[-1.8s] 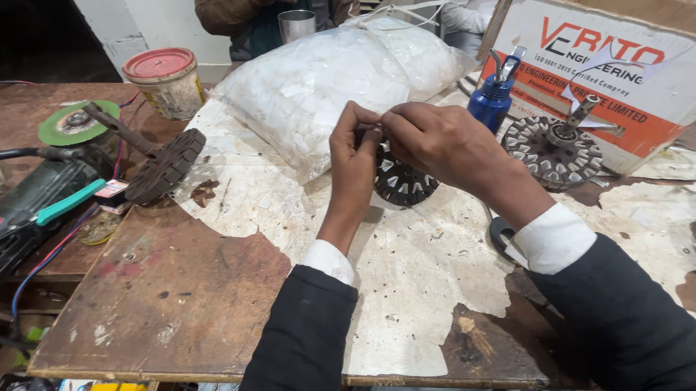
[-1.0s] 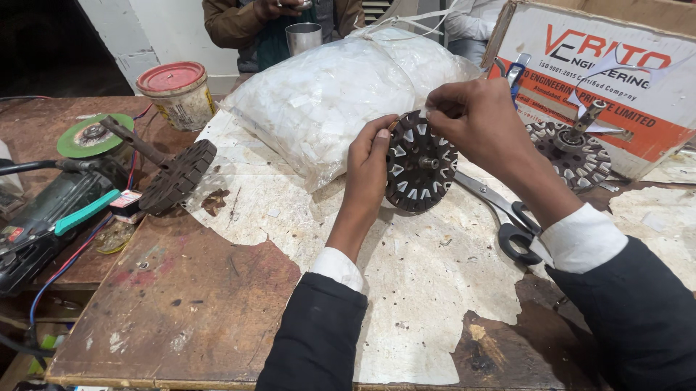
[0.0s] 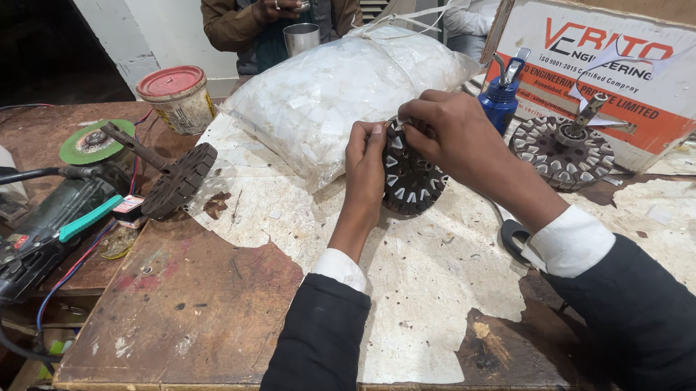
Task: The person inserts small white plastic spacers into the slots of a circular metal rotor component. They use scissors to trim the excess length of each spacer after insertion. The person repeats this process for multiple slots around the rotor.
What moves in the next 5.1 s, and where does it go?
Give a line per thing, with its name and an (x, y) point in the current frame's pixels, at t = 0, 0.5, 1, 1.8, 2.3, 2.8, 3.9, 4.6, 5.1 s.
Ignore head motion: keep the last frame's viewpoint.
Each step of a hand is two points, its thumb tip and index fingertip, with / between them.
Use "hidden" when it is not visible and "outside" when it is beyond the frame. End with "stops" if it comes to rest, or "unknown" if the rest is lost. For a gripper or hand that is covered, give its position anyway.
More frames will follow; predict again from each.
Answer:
left hand: (378, 118)/(390, 129) (382, 124)/(391, 132) (382, 124)/(391, 129) (384, 127)/(394, 131) (383, 121)/(392, 125) (392, 124)/(384, 136) (388, 126)/(389, 136) (370, 128)/(379, 138) (370, 126)/(380, 133)
right hand: (407, 130)/(403, 115) (405, 130)/(399, 118) (402, 127)/(401, 117) (402, 127)/(399, 118) (405, 140)/(405, 116) (394, 172)/(391, 116) (394, 170)/(392, 116) (396, 134)/(387, 119) (392, 138)/(384, 120)

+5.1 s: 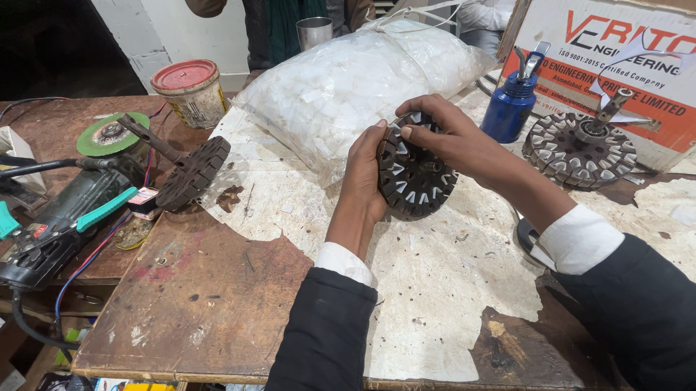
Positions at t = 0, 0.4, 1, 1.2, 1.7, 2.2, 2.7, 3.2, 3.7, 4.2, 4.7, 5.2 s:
dark slotted metal rotor with white spacers: (418, 165) (419, 165) (420, 161) (390, 150) (391, 153) (393, 151) (423, 167) (418, 153) (408, 158) (411, 160) (421, 153) (418, 152)
black-handled scissors: (514, 207) (514, 207) (514, 207) (514, 207) (514, 207) (504, 203) (500, 173) (487, 82) (495, 100) (509, 106) stops
left hand: (383, 120)/(393, 128) (383, 122)/(400, 129) (400, 128)/(399, 135) (377, 124)/(376, 130) (389, 119)/(375, 137) (398, 123)/(379, 137) (423, 132)/(407, 137) (430, 133)/(411, 138) (411, 121)/(391, 139) (416, 123)/(406, 129) (431, 128)/(423, 121) (428, 126)/(423, 126)
right hand: (405, 132)/(398, 115) (406, 135)/(398, 114) (518, 217)/(519, 184) (521, 212)/(508, 178) (529, 230)/(538, 191) (511, 240)/(510, 194) (521, 186)/(502, 177) (490, 118)/(473, 95) (499, 190)/(514, 124) (519, 197)/(533, 145) (520, 198)/(531, 138) (507, 199)/(532, 147)

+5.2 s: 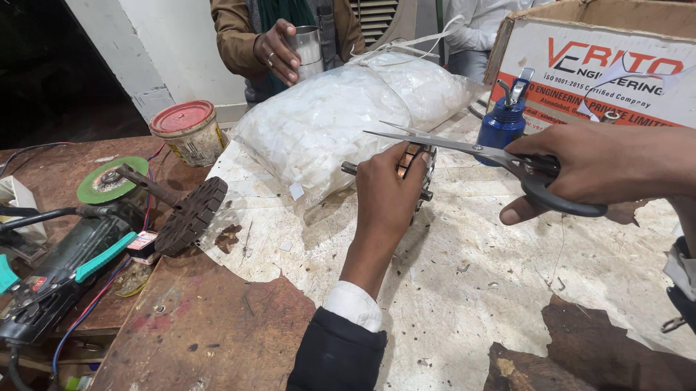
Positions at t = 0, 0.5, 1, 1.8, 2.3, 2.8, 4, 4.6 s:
left hand: (424, 153)/(419, 153) (421, 153)/(415, 146) (420, 155)/(415, 150) (423, 153)/(417, 149) (424, 150)/(416, 142) (426, 151)/(419, 147) (431, 156)/(429, 147) (443, 163)/(441, 153)
right hand: (510, 223)/(530, 168) (503, 223)/(526, 182) (503, 215)/(518, 170) (518, 221)/(529, 161) (516, 210)/(531, 159) (528, 211)/(536, 159) (524, 220)/(540, 160) (498, 211)/(499, 153)

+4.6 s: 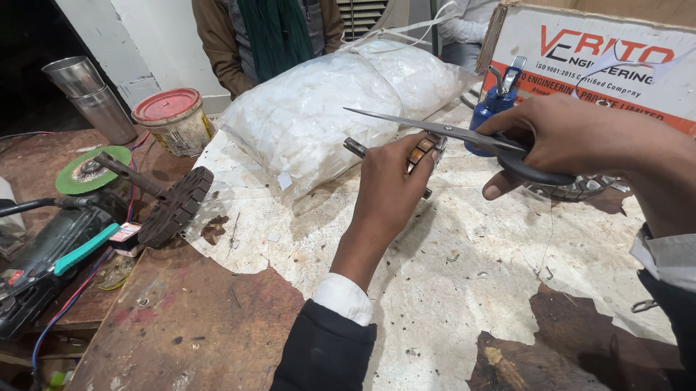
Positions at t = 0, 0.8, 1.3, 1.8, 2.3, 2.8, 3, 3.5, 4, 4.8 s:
dark slotted metal rotor with white spacers: (415, 172) (408, 172) (406, 173) (403, 176) (392, 179) (420, 197) (418, 201) (421, 204) stops
black-handled scissors: (482, 140) (474, 128) (494, 163) (481, 194) (477, 212) stops
left hand: (434, 153)/(431, 143) (416, 142)/(410, 128) (413, 145)/(405, 130) (413, 147)/(409, 123) (391, 143)/(379, 120) (388, 146)/(407, 146) (391, 147)/(404, 148) (396, 151)/(401, 160) stops
right hand: (487, 201)/(490, 144) (469, 187)/(464, 133) (487, 210)/(491, 167) (489, 234)/(494, 209) (429, 130)/(413, 125) (429, 140)/(413, 142) (419, 147)/(405, 151) (421, 145)/(409, 152) (422, 149)/(413, 154) (429, 152)/(407, 156)

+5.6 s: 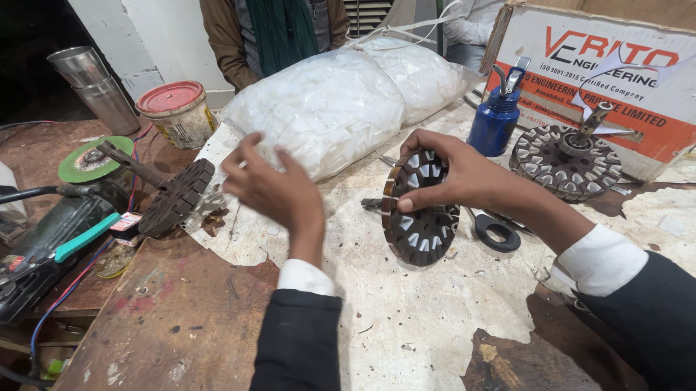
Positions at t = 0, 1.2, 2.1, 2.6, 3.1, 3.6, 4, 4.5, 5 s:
dark slotted metal rotor with white spacers: (420, 206) (423, 189) (423, 184) (426, 187) (431, 189) (432, 189) (434, 188) (427, 187) (428, 189)
small white plastic spacer: hidden (283, 164) (408, 144) (416, 131) (418, 134) (420, 129) (426, 140) (414, 138) (419, 140)
left hand: (280, 149)/(265, 143) (276, 161)/(278, 157) (397, 138)/(401, 130) (406, 137)/(409, 130) (410, 134)/(411, 129) (417, 133)/(415, 129) (418, 140)/(420, 142) (406, 136)/(405, 138) (415, 143)/(422, 134)
right hand: (404, 208)/(403, 163) (405, 178)/(418, 145) (396, 173)/(430, 128) (422, 134)/(420, 121) (431, 131)/(427, 121) (435, 128)/(430, 117) (434, 137)/(432, 141) (426, 153)/(412, 122) (440, 158)/(429, 137)

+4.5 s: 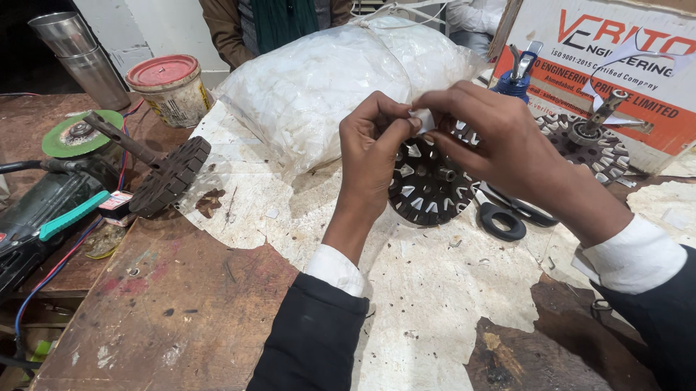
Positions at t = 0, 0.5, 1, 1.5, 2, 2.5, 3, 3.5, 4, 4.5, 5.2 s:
small white plastic spacer: (422, 121) (426, 123) (427, 124) (427, 122) (426, 124) (425, 126) (423, 126) (427, 129) (431, 129) (430, 129) (435, 138)
left hand: (412, 120)/(411, 121) (420, 127)/(428, 119) (411, 122)/(416, 139) (415, 130)/(426, 128) (414, 133)/(424, 133) (415, 132)/(424, 130) (414, 133)/(424, 133) (416, 134)/(424, 139) (419, 137)/(427, 137) (416, 136)/(423, 136) (434, 135)/(424, 137)
right hand: (432, 138)/(419, 104) (447, 144)/(437, 121) (436, 137)/(433, 120) (438, 130)/(432, 116) (430, 132)/(431, 119) (433, 133)/(431, 120) (433, 131)/(432, 120) (438, 134)/(440, 121) (435, 129)/(436, 118) (435, 139)/(432, 116) (429, 183)/(420, 131)

